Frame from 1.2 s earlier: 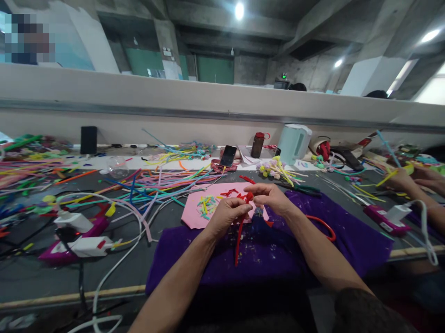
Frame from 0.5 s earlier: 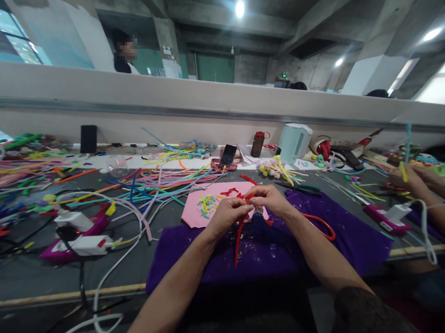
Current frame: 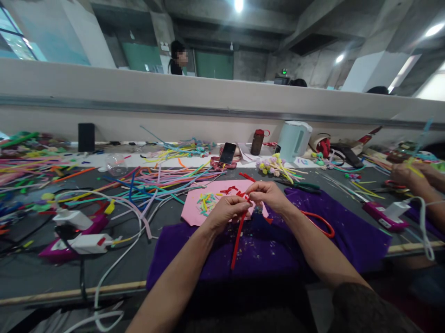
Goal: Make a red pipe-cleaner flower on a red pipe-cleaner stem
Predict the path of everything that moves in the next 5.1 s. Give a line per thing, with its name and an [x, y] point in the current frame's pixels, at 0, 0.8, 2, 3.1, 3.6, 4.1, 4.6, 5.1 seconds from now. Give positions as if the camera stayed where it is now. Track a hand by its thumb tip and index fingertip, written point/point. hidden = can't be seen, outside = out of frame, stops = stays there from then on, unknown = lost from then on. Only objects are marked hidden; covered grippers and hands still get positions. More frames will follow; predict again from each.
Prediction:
red pipe-cleaner flower stem: [239, 231] [241, 216] [231, 211] stops
blue hot glue gun: [260, 220] hidden [264, 222] [283, 195] [268, 189] [268, 192] [265, 191] [263, 192]
left hand: [251, 205]/[250, 211] [243, 197]/[239, 202] [232, 187]/[234, 189] [235, 189]/[237, 190] [229, 187]/[232, 188] [229, 187]/[232, 188] stops
right hand: [250, 197]/[247, 196] [239, 206]/[239, 209] [265, 213]/[266, 214] [285, 198]/[271, 197] [266, 189]/[255, 191] [268, 194]/[258, 196] [261, 203]/[256, 206] [258, 204]/[257, 212]

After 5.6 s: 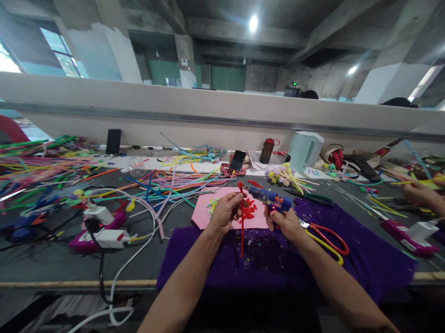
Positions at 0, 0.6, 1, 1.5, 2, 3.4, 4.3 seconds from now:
blue hot glue gun: [274, 200] [272, 201] [271, 201] [271, 201] [282, 204] [275, 234] [275, 234]
right hand: [268, 211]/[268, 221] [267, 213]/[266, 220] [265, 214]/[266, 221] [266, 214]/[265, 219] [276, 215]/[275, 213] [256, 208]/[255, 210] [255, 194]/[253, 195]

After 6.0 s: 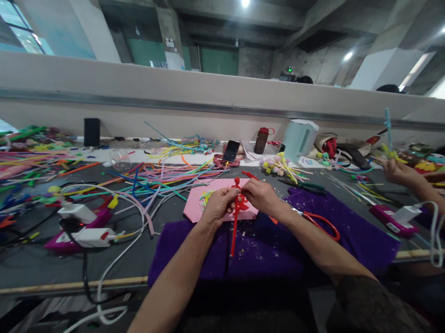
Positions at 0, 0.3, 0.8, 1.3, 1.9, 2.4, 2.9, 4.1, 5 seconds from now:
red pipe-cleaner flower stem: [236, 217] [236, 217] [237, 218] [235, 222] [235, 221] [235, 223] [235, 224] [224, 225] [222, 227]
left hand: [239, 190]/[239, 196] [238, 190]/[238, 197] [239, 191]/[240, 197] [241, 193]/[240, 201] [241, 192]/[240, 201] [242, 193]/[241, 202] [242, 193]/[242, 201] [246, 202]/[245, 209] [246, 206]/[246, 212]
right hand: [244, 191]/[242, 194] [245, 193]/[241, 194] [246, 193]/[244, 194] [246, 196]/[244, 195] [245, 193]/[244, 194] [247, 194]/[245, 193] [245, 194]/[244, 196] [260, 189]/[258, 190] [257, 198]/[252, 200]

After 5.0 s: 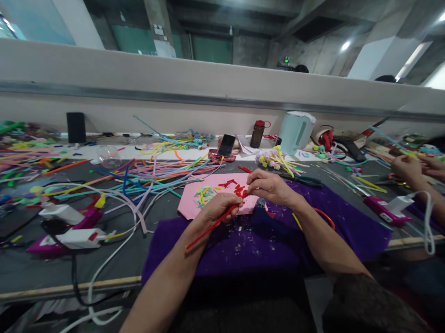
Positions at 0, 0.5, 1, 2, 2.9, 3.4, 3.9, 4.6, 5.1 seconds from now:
red pipe-cleaner flower stem: [216, 224] [215, 224] [216, 223] [219, 215] [221, 220] [227, 212] [237, 207] [237, 207] [234, 214]
left hand: [241, 201]/[241, 207] [241, 202]/[241, 208] [238, 196]/[239, 203] [234, 191]/[236, 199] [239, 196]/[241, 205] [233, 186]/[237, 191] [232, 185]/[239, 187] [233, 185]/[232, 188] [237, 189]/[238, 190]
right hand: [252, 193]/[247, 195] [250, 193]/[246, 196] [258, 181]/[249, 176] [251, 186]/[243, 181] [246, 198]/[240, 189] [250, 182]/[247, 181] [234, 195]/[236, 200] [262, 173]/[263, 182] [264, 207]/[267, 202]

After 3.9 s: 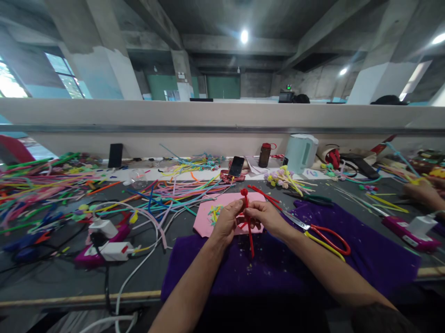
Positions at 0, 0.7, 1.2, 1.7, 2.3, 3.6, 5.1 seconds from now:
red pipe-cleaner flower stem: [249, 223] [249, 224] [246, 230] [242, 233] [246, 230] stops
blue hot glue gun: [277, 236] [277, 236] [275, 233] [284, 221] [282, 195] [269, 207] [270, 208]
left hand: [244, 202]/[250, 204] [244, 202]/[244, 205] [248, 206]/[249, 207] [245, 206]/[248, 207] [245, 205]/[248, 207] [243, 205]/[244, 210] [243, 205]/[241, 211]
right hand: [245, 211]/[248, 217] [270, 191]/[272, 199] [274, 224]/[277, 220] [287, 229]/[285, 227] [284, 205]/[272, 203] [271, 217]/[262, 216] [270, 219]/[263, 221]

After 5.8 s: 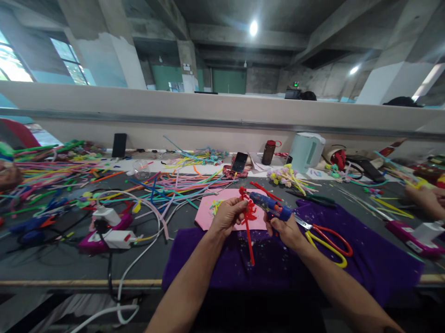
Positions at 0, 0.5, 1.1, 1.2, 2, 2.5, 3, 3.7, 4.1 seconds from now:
blue hot glue gun: [273, 207] [271, 207] [271, 208] [270, 207] [268, 209] [268, 209] [268, 209] [277, 230] [280, 233]
right hand: [269, 219]/[265, 224] [268, 219]/[268, 230] [267, 220]/[267, 229] [267, 219]/[266, 229] [266, 221]/[270, 235] [265, 222]/[270, 235] [265, 222]/[270, 234] [280, 235]/[285, 227] [261, 206]/[258, 209]

